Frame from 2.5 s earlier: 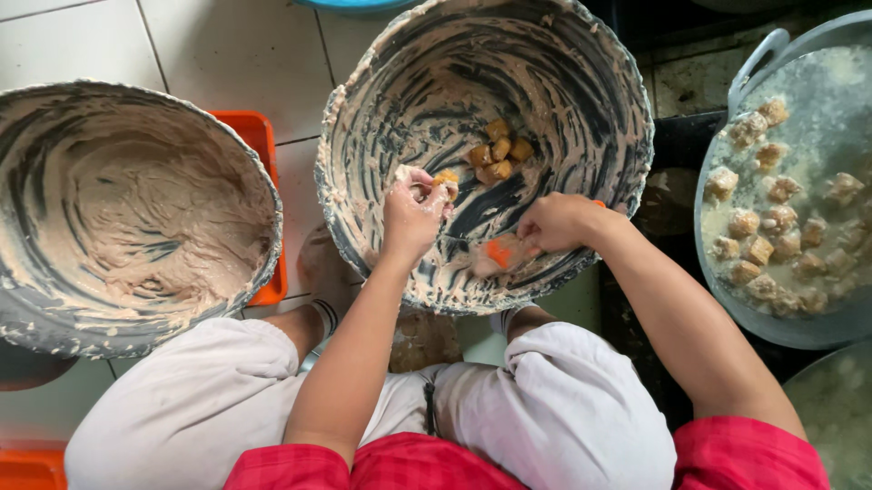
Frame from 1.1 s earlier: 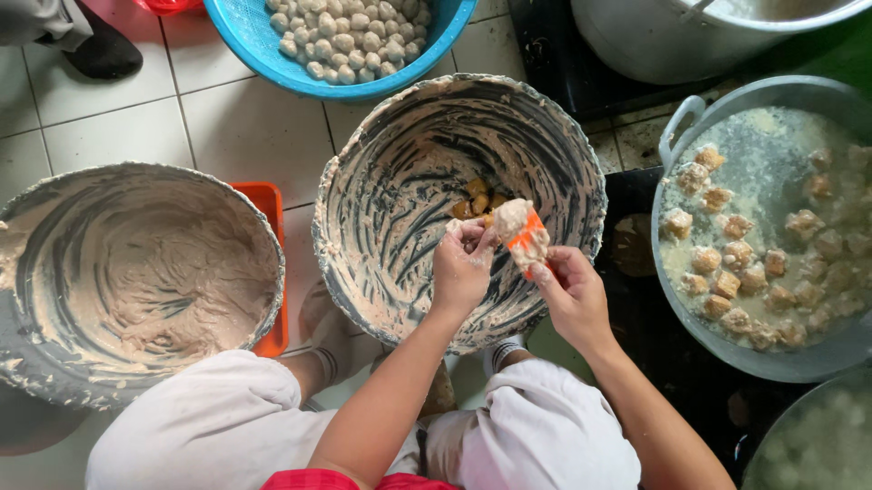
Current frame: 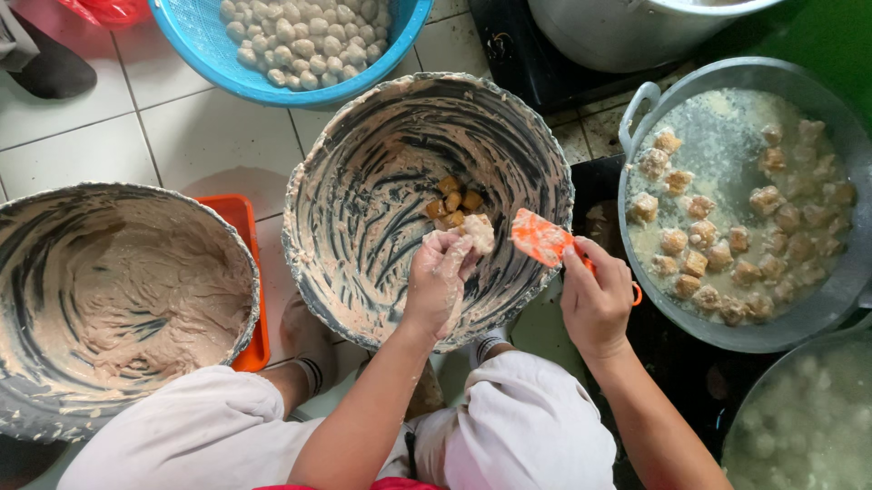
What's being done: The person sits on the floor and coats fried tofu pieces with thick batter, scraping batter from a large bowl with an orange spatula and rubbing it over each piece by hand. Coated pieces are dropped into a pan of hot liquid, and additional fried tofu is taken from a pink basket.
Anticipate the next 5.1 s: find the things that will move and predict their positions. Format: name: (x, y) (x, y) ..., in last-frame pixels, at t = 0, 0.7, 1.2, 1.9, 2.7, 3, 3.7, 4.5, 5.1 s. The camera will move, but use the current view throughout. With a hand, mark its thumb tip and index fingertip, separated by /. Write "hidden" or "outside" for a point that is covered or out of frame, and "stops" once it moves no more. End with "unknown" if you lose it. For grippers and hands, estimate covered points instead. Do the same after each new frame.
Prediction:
orange spatula: (550, 244) (527, 241) (523, 268) (518, 289) (538, 245) (497, 206) (358, 193) (389, 265) (380, 309)
fried tofu piece: (476, 234) (479, 254) (459, 239) (539, 189) (708, 211) stops
fried tofu piece: hidden hidden hidden hidden (450, 187) (414, 195) (316, 220) (326, 230) (318, 230)
left hand: (466, 243)/(465, 243) (461, 252)/(465, 257) (458, 239)/(452, 225) (566, 189)/(553, 178) (462, 209)/(454, 207) (418, 205)/(404, 194) (328, 228)/(315, 218) (329, 231)/(315, 238) (320, 240)/(310, 244)
right hand: (569, 263)/(563, 249) (559, 261)/(550, 246) (551, 283)/(542, 271) (538, 309)/(534, 293) (558, 273)/(561, 251) (515, 220)/(514, 208) (368, 194)/(379, 195) (406, 254)/(403, 256) (405, 299)/(395, 305)

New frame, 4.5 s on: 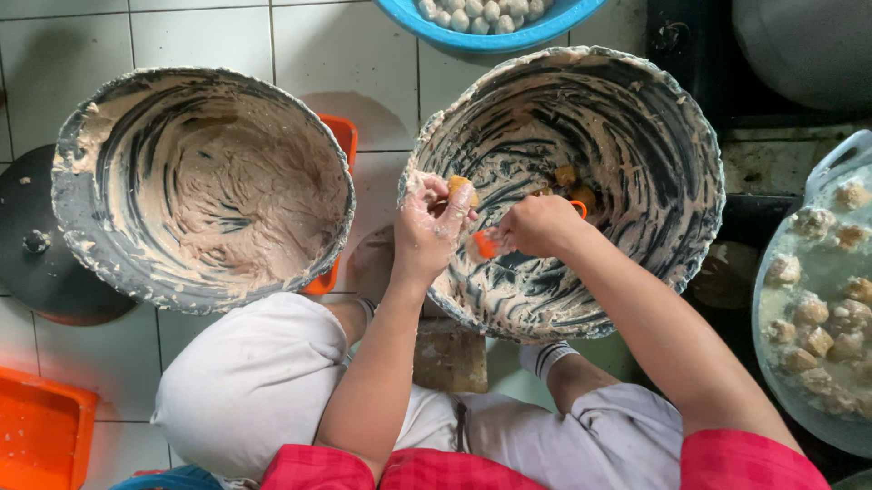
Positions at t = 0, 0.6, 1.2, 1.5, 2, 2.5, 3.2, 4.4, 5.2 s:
orange spatula: (492, 241) (473, 283) (499, 291) (537, 282) (625, 229) (651, 259) (612, 267) (517, 177) (480, 286)
fried tofu piece: (461, 192) (448, 188) (478, 200) (491, 215) (578, 213) (588, 213) (546, 247) (444, 226) (465, 221)
left hand: (464, 194)/(446, 197) (446, 199)/(435, 200) (477, 211)/(468, 206) (491, 215)/(485, 219) (586, 224)/(573, 226) (561, 218)/(562, 216) (555, 241)/(562, 242) (447, 220)/(445, 226) (460, 226)/(458, 226)
right hand: (514, 236)/(508, 237) (503, 282)/(489, 284) (521, 279)/(521, 279) (568, 283)/(557, 270) (635, 265)/(640, 241) (675, 294)/(669, 260) (649, 294)/(635, 271) (544, 200)/(522, 174) (506, 277)/(493, 275)

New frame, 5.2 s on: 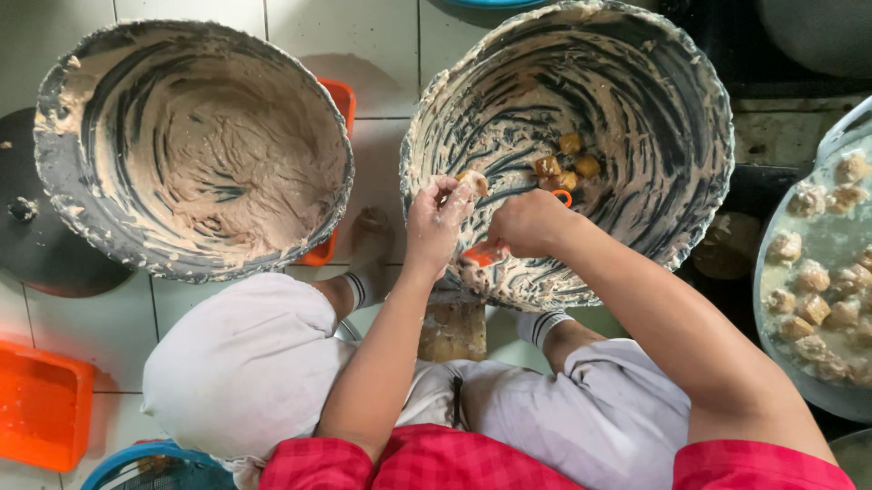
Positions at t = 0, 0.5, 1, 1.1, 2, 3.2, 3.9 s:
orange spatula: (484, 253) (538, 184) (579, 164) (598, 151) outside (680, 185) (669, 193)
fried tofu piece: (470, 185) (483, 183) (500, 175) (504, 181) outside hidden hidden
left hand: (465, 189)/(463, 190) (464, 181)/(468, 181) (471, 178)/(475, 179) (482, 186)/(479, 176) (556, 177)/(562, 139) (295, 139)/(307, 135) (335, 108)/(340, 137)
right hand: (510, 244)/(497, 242) (565, 199)/(553, 185) (609, 187)/(603, 159) (604, 185)/(609, 152) outside (672, 198)/(685, 194) (673, 221)/(678, 214)

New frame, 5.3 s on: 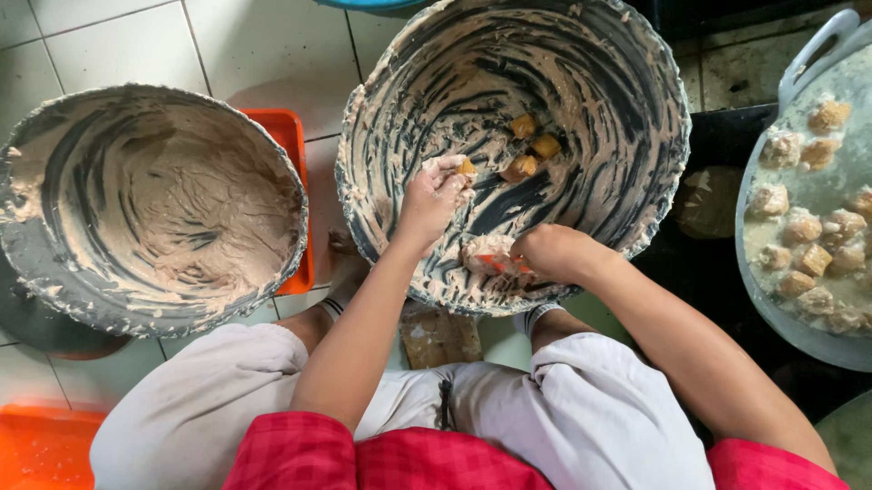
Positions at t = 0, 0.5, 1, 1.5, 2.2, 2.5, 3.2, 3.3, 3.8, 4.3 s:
orange spatula: (504, 260) (553, 239) (565, 190) (577, 189) (606, 213) (608, 219) (590, 214) (584, 219) (538, 247) (529, 254)
fried tofu piece: (463, 170) (477, 183) (540, 216) (544, 223) (549, 196) (556, 206) (542, 218) (539, 220) (499, 206) (486, 197)
left hand: (464, 172)/(468, 156) (461, 185)/(469, 173) (536, 227)/(535, 211) (545, 239)/(538, 222) (558, 204)/(553, 200) (561, 206)/(562, 208) (544, 227)/(542, 222) (533, 218)/(535, 215) (489, 215)/(488, 216) (469, 205)/(469, 204)
right hand: (529, 263)/(518, 258) (585, 246)/(573, 239) (544, 235)/(572, 199) (561, 229)/(586, 201) (607, 246)/(621, 233) (628, 250)/(630, 232) (629, 240)/(622, 226) (619, 240)/(612, 226) (553, 245)/(558, 248) (562, 259)/(549, 248)

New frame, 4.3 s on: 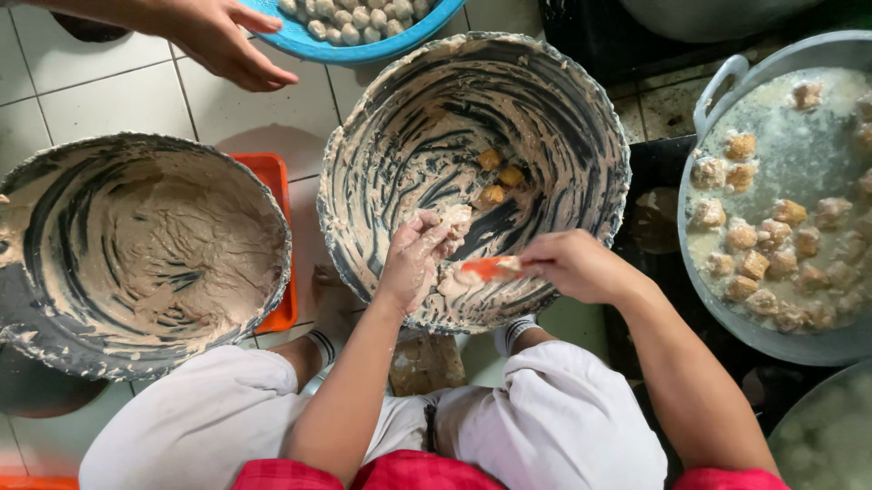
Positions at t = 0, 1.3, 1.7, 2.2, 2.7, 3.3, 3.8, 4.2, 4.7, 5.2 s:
orange spatula: (499, 268) (569, 241) (606, 220) (866, 213) (526, 240) (466, 285) (511, 234) (522, 224) (544, 212) (572, 207)
fried tofu piece: (456, 219) (518, 242) (564, 237) (805, 217) hidden hidden hidden hidden hidden hidden
fried tofu piece: hidden hidden hidden (501, 161) (477, 168) (420, 202) (457, 220) (482, 228) (524, 249) (543, 251)
left hand: (441, 227)/(442, 225) (501, 242)/(502, 228) (550, 241)/(553, 235) (510, 190)/(499, 180) (487, 170)/(482, 159) (435, 210)/(427, 181) (458, 219)/(450, 218) (479, 223)/(483, 225) (528, 258)/(519, 248) (528, 252)/(528, 253)
right hand: (528, 271)/(515, 261) (595, 246)/(589, 208) (564, 263)/(599, 214) (801, 221)/(819, 233) (560, 255)/(548, 248) (493, 280)/(476, 279) (534, 253)/(524, 250) (539, 253)/(528, 245) (524, 255)/(540, 224) (555, 252)/(571, 225)

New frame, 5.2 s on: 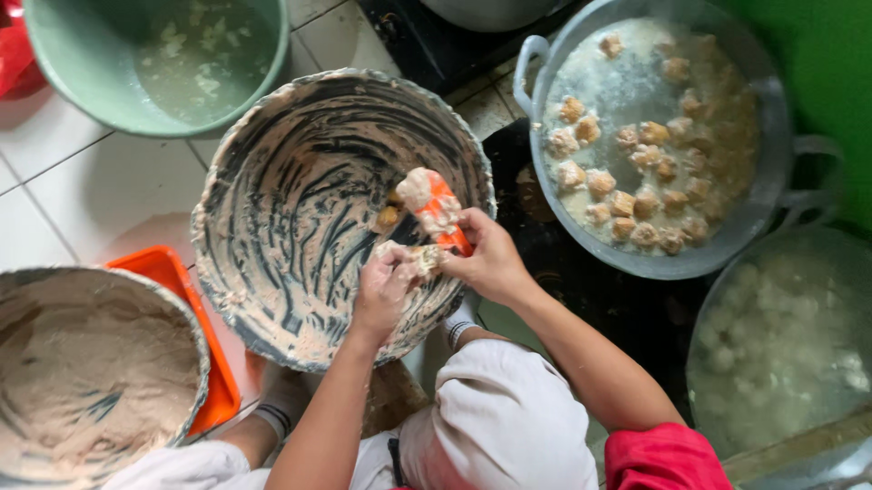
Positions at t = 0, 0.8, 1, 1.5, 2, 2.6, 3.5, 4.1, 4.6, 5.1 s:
orange spatula: (439, 211) (460, 254) (468, 244) (453, 229) (450, 273) (510, 266) (390, 302) (393, 264) (379, 209) (390, 208)
fried tofu piece: (426, 260) (409, 235) (402, 241) (403, 252) (395, 219) hidden hidden hidden hidden hidden
fried tofu piece: (388, 216) (388, 216) (388, 216) (388, 216) (392, 201) (397, 183) (338, 244) (341, 236) (390, 238) (399, 239)
left hand: (415, 265)/(416, 265) (379, 240)/(393, 234) (381, 245)/(379, 234) (392, 252)/(397, 240) (386, 226)/(390, 213) (408, 196)/(402, 169) (340, 246)/(324, 237) (318, 248)/(314, 234) (373, 254)/(370, 247) (380, 255)/(375, 254)
right hand: (438, 257)/(444, 227) (495, 267)/(462, 250) (499, 260)/(475, 244) (488, 247)/(465, 226) (493, 292)/(466, 266) (527, 288)/(524, 267) (403, 294)/(402, 294) (418, 268)/(410, 268) (383, 253)/(385, 219) (393, 251)/(394, 218)

